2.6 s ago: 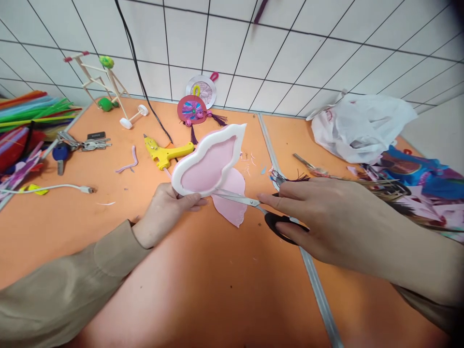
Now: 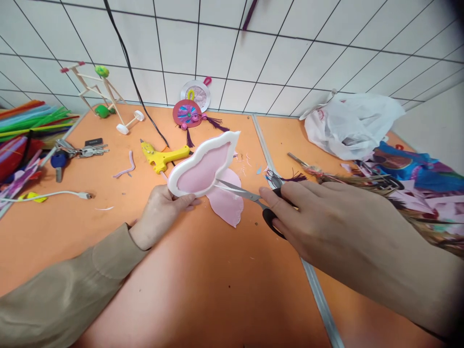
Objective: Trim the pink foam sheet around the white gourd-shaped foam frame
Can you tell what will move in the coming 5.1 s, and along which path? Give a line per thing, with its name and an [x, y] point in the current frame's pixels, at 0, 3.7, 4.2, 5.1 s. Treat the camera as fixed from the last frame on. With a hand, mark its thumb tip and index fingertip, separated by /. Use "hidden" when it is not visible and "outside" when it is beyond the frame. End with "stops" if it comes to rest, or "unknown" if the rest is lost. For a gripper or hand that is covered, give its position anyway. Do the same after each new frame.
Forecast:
white gourd-shaped foam frame with pink backing: [202, 168] [201, 169] [207, 177] [208, 176]
black-handled scissors: [261, 201] [212, 264] stops
left hand: [203, 194]/[200, 195] [210, 203]/[210, 196] [214, 210]/[214, 202] [216, 208]/[217, 203]
right hand: [295, 205]/[279, 215] [241, 242]/[234, 243] [235, 115]/[230, 148] [220, 133]/[218, 139]

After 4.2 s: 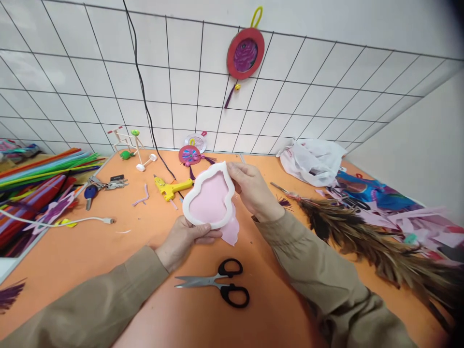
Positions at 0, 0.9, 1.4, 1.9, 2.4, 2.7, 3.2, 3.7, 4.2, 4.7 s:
left hand: [217, 224]/[216, 221] [217, 223]/[218, 222] [207, 211]/[212, 212] [207, 204]/[205, 209] [208, 204]/[204, 211] [212, 209]/[213, 218] [215, 222]/[216, 218] [216, 224]/[216, 222] [216, 223]/[214, 221] [219, 225]/[214, 225]
right hand: [224, 163]/[224, 179] [217, 170]/[216, 174] stops

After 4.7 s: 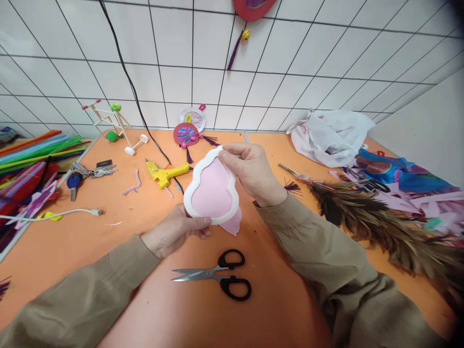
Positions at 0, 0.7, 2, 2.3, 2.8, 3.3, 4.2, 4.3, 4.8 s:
white gourd-shaped foam frame with pink backing: [212, 189] [213, 187] [211, 182] [210, 184] [212, 185] [210, 191] [213, 189] [213, 189] [200, 193]
left hand: [217, 220]/[212, 218] [220, 221]/[218, 217] [209, 202]/[206, 203] [205, 194]/[201, 193] [207, 199]/[202, 199] [207, 198]/[208, 197] [212, 217]/[217, 204] [211, 216]/[215, 205] [201, 219]/[202, 205]

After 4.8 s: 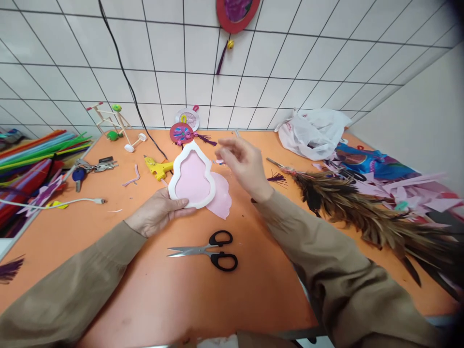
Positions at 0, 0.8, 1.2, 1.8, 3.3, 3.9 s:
white gourd-shaped foam frame with pink backing: [192, 179] [186, 190] [183, 187] [177, 183] [176, 183] [173, 181]
black-handled scissors: [207, 250] [204, 256] [210, 261] [209, 256] [230, 224] [232, 205]
left hand: [194, 201]/[195, 190] [190, 214]/[191, 201] [190, 210]/[190, 196] [187, 205]/[184, 192] [186, 204]/[185, 193] [185, 203]/[180, 190]
right hand: [217, 154]/[215, 153] [226, 256]/[199, 257] [235, 269]/[203, 262] [223, 254]/[190, 249] [228, 226]/[220, 223] [226, 206]/[236, 220]

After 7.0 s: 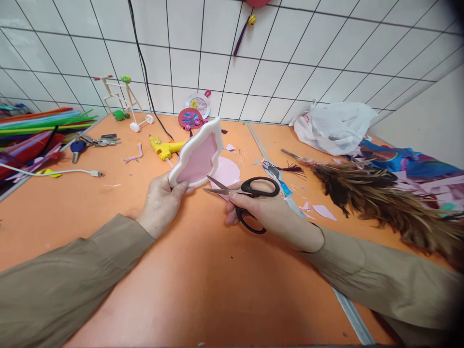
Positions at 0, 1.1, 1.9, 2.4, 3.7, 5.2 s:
white gourd-shaped foam frame with pink backing: [197, 159] [184, 154] [178, 152] [194, 141] [205, 151] [216, 160]
black-handled scissors: [236, 194] [251, 184] [224, 225] [236, 238] [244, 191] [240, 195]
left hand: [193, 181]/[193, 181] [189, 178]/[187, 169] [184, 172]/[182, 163] [193, 163]/[194, 154] [188, 169]/[189, 168] [189, 171]/[186, 180]
right hand: [223, 193]/[229, 205] [238, 189]/[230, 188] [232, 239]/[228, 226] [258, 244]/[246, 237] [255, 201]/[238, 185] [252, 199]/[239, 193]

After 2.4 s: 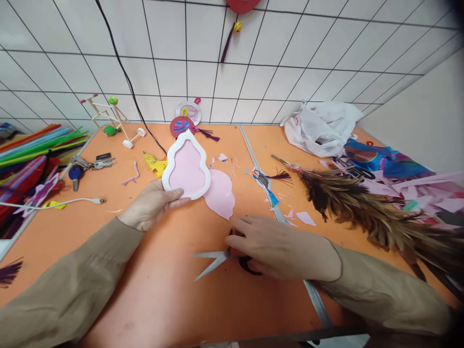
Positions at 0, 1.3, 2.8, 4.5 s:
white gourd-shaped foam frame with pink backing: [187, 169] [198, 177] [208, 186] [207, 187]
black-handled scissors: [229, 253] [235, 210] stops
left hand: [188, 191]/[188, 181] [183, 195]/[184, 198] [185, 199]/[182, 208] [186, 198]/[179, 207]
right hand: [248, 258]/[238, 252] [245, 220]/[230, 204] [242, 217]/[231, 210] [243, 211]/[233, 208]

